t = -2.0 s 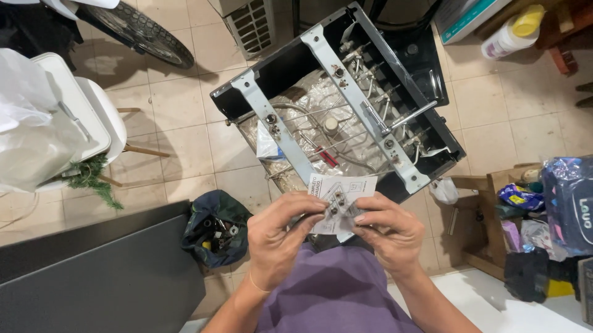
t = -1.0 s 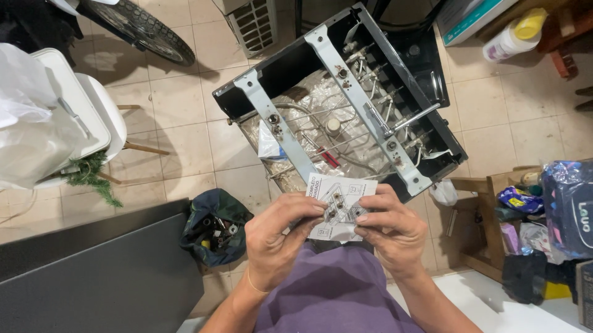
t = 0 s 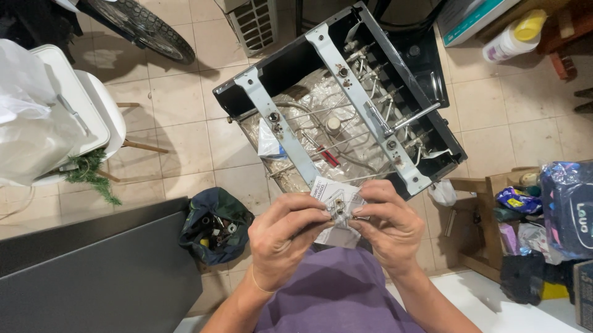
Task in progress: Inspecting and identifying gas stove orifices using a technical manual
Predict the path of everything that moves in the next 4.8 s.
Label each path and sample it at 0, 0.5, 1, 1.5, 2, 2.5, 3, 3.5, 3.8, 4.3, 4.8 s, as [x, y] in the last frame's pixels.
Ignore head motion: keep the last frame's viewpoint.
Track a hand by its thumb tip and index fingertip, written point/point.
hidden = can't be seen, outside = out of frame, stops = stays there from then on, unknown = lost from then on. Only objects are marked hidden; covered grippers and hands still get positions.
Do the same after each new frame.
white printed diagram card with attached orifices: [339, 212] [340, 213] [340, 213] [339, 212] [338, 211] [332, 205] [334, 204] [338, 209] [342, 214] [345, 229] [346, 231]
small brass gas orifice: hidden hidden hidden hidden hidden [383, 217] [382, 214] [377, 216] [376, 224] [378, 242] [380, 247]
left hand: [330, 221]/[327, 214] [333, 221]/[328, 212] [331, 219]/[328, 212] [330, 218]/[326, 211] [329, 217]/[324, 210] [322, 210]/[317, 203] [323, 210]/[318, 204] [329, 214]/[319, 205] [326, 212]/[320, 206] [319, 215]/[315, 207] [321, 224]/[315, 208]
right hand: [349, 223]/[357, 211] [349, 223]/[356, 212] [350, 222]/[356, 212] [350, 225]/[356, 212] [350, 223]/[355, 212] [384, 224]/[386, 214] [383, 220]/[385, 208] [380, 222]/[376, 212] [374, 229]/[376, 221] [375, 243]/[377, 236] [377, 248]/[380, 240]

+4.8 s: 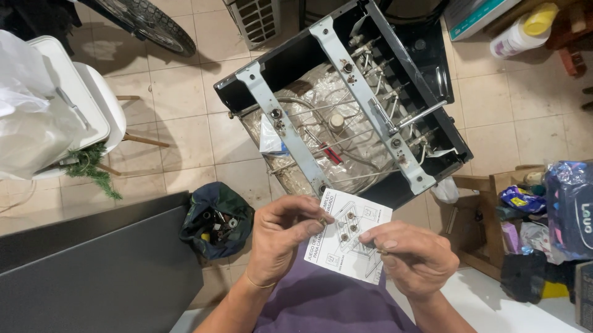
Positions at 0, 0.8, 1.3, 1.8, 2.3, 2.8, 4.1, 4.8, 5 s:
white printed diagram card with attached orifices: [348, 235] [350, 231] [349, 228] [353, 229] [359, 236] [364, 251] [383, 254] [372, 237] [369, 236]
small brass gas orifice: [384, 252] [383, 246] [379, 242] [378, 242] [384, 250] [398, 268] [420, 269] [404, 254] [399, 250]
small brass gas orifice: [324, 223] [327, 229] [329, 227] [341, 234] [346, 243] [340, 244] [354, 253] [359, 237] [358, 239]
left hand: [324, 227]/[317, 211] [329, 236]/[318, 228] [333, 231]/[314, 221] [342, 232]/[323, 230] [345, 246]/[337, 234] [335, 244]/[341, 237] [352, 260]/[346, 250] [354, 238]/[353, 235] [352, 238]/[353, 238]
right hand: [381, 253]/[384, 245] [380, 247]/[383, 241] [378, 245]/[381, 236] [377, 245]/[380, 236] [384, 253]/[387, 246] [393, 265]/[399, 261] [417, 264]/[422, 261] [401, 245]/[404, 240] [390, 241]/[394, 236]

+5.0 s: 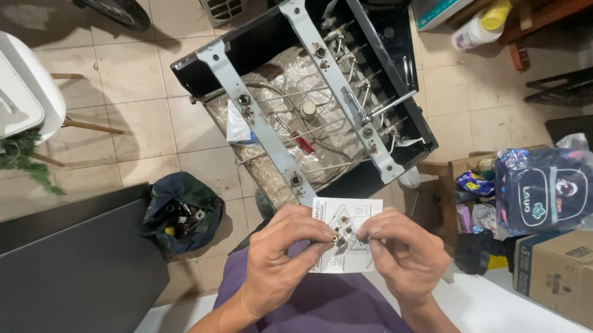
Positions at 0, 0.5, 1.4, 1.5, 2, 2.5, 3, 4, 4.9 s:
small brass gas orifice: [375, 246] [364, 236] [367, 236] [368, 236] [379, 238] [383, 234] [391, 232] [396, 248] [392, 250]
small brass gas orifice: [335, 239] [337, 236] [331, 235] [331, 235] [332, 239] [334, 241] [337, 242] [337, 244] [338, 250]
left hand: [328, 238]/[329, 238] [329, 237]/[331, 237] [327, 236]/[326, 235] [327, 236]/[325, 237] [327, 240]/[326, 240] [331, 242]/[329, 241] [334, 243]/[331, 242] [336, 249]/[323, 241] [338, 254]/[324, 251]
right hand: [367, 238]/[371, 233] [358, 234]/[369, 227] [357, 240]/[368, 229] [357, 240]/[368, 230] [379, 238]/[374, 231] [387, 234]/[373, 231] [394, 230]/[381, 230] [396, 250]/[392, 241] [390, 253]/[388, 244]

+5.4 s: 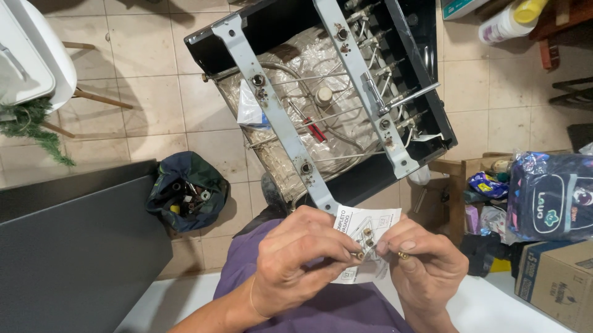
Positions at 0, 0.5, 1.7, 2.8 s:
white printed diagram card with attached orifices: [365, 244] [366, 243] [367, 242] [291, 228]
small brass gas orifice: [402, 255] [397, 253] [404, 256] [360, 199]
small brass gas orifice: [359, 255] [360, 258] [360, 250] [280, 229]
left hand: [354, 259]/[351, 255] [356, 264]/[356, 257] [348, 258]/[354, 252] [277, 233]/[277, 234]
right hand: [402, 257]/[403, 248] [398, 257]/[400, 247] [404, 259]/[406, 248] [362, 199]/[362, 196]

